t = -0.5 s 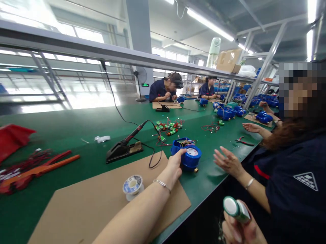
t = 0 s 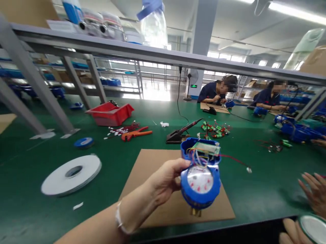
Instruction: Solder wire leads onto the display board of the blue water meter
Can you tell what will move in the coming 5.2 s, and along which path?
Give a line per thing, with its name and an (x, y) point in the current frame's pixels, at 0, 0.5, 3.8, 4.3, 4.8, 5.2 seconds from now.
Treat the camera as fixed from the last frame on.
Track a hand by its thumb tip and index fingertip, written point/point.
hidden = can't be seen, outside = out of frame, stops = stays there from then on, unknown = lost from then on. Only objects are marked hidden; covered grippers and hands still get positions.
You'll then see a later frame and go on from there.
green battery with orange top: (313, 230) (179, 154) hidden hidden hidden (138, 163)
blue water meter: (200, 173) (108, 183) hidden (102, 174) (136, 166) (145, 181)
green LCD display board: (206, 148) (150, 165) hidden hidden hidden (167, 169)
red and black wire lead with white connector: (235, 160) (167, 166) hidden hidden (161, 151) (162, 207)
left hand: (192, 163)/(193, 166) (138, 181)/(145, 178) unknown
right hand: (301, 196)/(300, 187) (179, 156)/(177, 150) unknown

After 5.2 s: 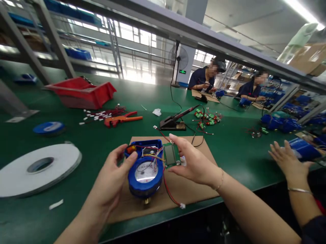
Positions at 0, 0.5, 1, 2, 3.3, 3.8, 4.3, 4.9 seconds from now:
green battery with orange top: (132, 149) (144, 143) (155, 138) (174, 131) (167, 131) (170, 136) stops
blue water meter: (145, 168) (150, 162) (161, 133) (162, 134) (154, 139) (156, 145) stops
green LCD display board: (171, 155) (183, 146) (188, 148) (179, 153) (176, 153) (181, 155) stops
red and black wire lead with white connector: (170, 193) (178, 178) (188, 176) (176, 172) (165, 175) (175, 176) (175, 179) (163, 178)
left hand: (137, 149)/(129, 143) (149, 157)/(127, 145) (165, 143)/(158, 126) (165, 144)/(163, 138) (155, 145)/(146, 135) (162, 165)/(158, 151) (180, 159)/(178, 168) (180, 160)/(177, 169)
right hand: (171, 168)/(170, 135) (182, 157)/(183, 129) (187, 158)/(193, 133) (180, 165)/(182, 137) (172, 166)/(181, 139) (179, 167)/(185, 138) (181, 164)/(186, 135) (182, 168)/(186, 136)

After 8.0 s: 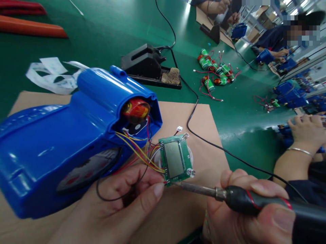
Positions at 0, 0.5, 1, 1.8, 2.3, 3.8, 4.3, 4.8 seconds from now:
black soldering iron: (244, 199) (242, 198) (241, 198) (241, 200) (241, 198) (241, 197) (245, 195) (242, 189)
red and black wire lead with white connector: (140, 190) (140, 190) (139, 190) (140, 190) (141, 189) (142, 189) (146, 187) hidden
left hand: (167, 171)/(166, 171) (167, 173)/(166, 170) (162, 189)/(156, 185) (162, 187)/(158, 189) (164, 187)/(162, 187) (164, 183)/(164, 183) (155, 182)/(150, 165) unknown
right hand: (280, 207)/(256, 187) (273, 207)/(251, 183) (272, 202)/(251, 187) (267, 208)/(246, 188) (271, 205)/(246, 185) (264, 198)/(246, 185) (284, 203)/(250, 184) (277, 194)/(248, 177)

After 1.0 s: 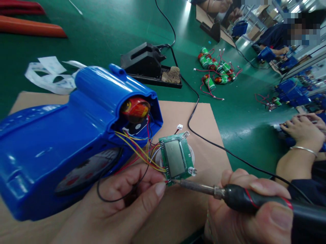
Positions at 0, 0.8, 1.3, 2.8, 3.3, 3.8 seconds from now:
black soldering iron: (243, 199) (243, 201) (244, 198) (243, 197) (248, 196) (245, 189)
red and black wire lead with white connector: (140, 190) (141, 190) (141, 189) (143, 189) (147, 187) hidden
left hand: (163, 189)/(157, 185) (163, 187)/(159, 189) (166, 187)/(163, 187) (165, 183)/(165, 183) (156, 182)/(151, 165) unknown
right hand: (276, 202)/(254, 187) (272, 209)/(250, 188) (275, 205)/(249, 185) (267, 198)/(249, 185) (289, 204)/(253, 184) (281, 194)/(251, 177)

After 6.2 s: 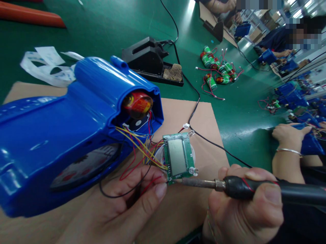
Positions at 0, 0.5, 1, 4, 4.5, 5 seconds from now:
blue water meter: (76, 136) (76, 136) (76, 136) hidden (65, 134) (63, 132)
black soldering iron: (242, 188) (244, 188) (252, 186) (182, 43) (193, 35) outside
red and black wire lead with white connector: (152, 184) (151, 183) (146, 190) hidden hidden hidden
left hand: (165, 185)/(162, 184) (153, 189)/(149, 183) (154, 191)/(143, 196) unknown
right hand: (273, 190)/(251, 180) (277, 192)/(252, 180) (281, 185)/(256, 179) (170, 30)/(167, 47) (180, 25)/(176, 45) outside/(321, 122)

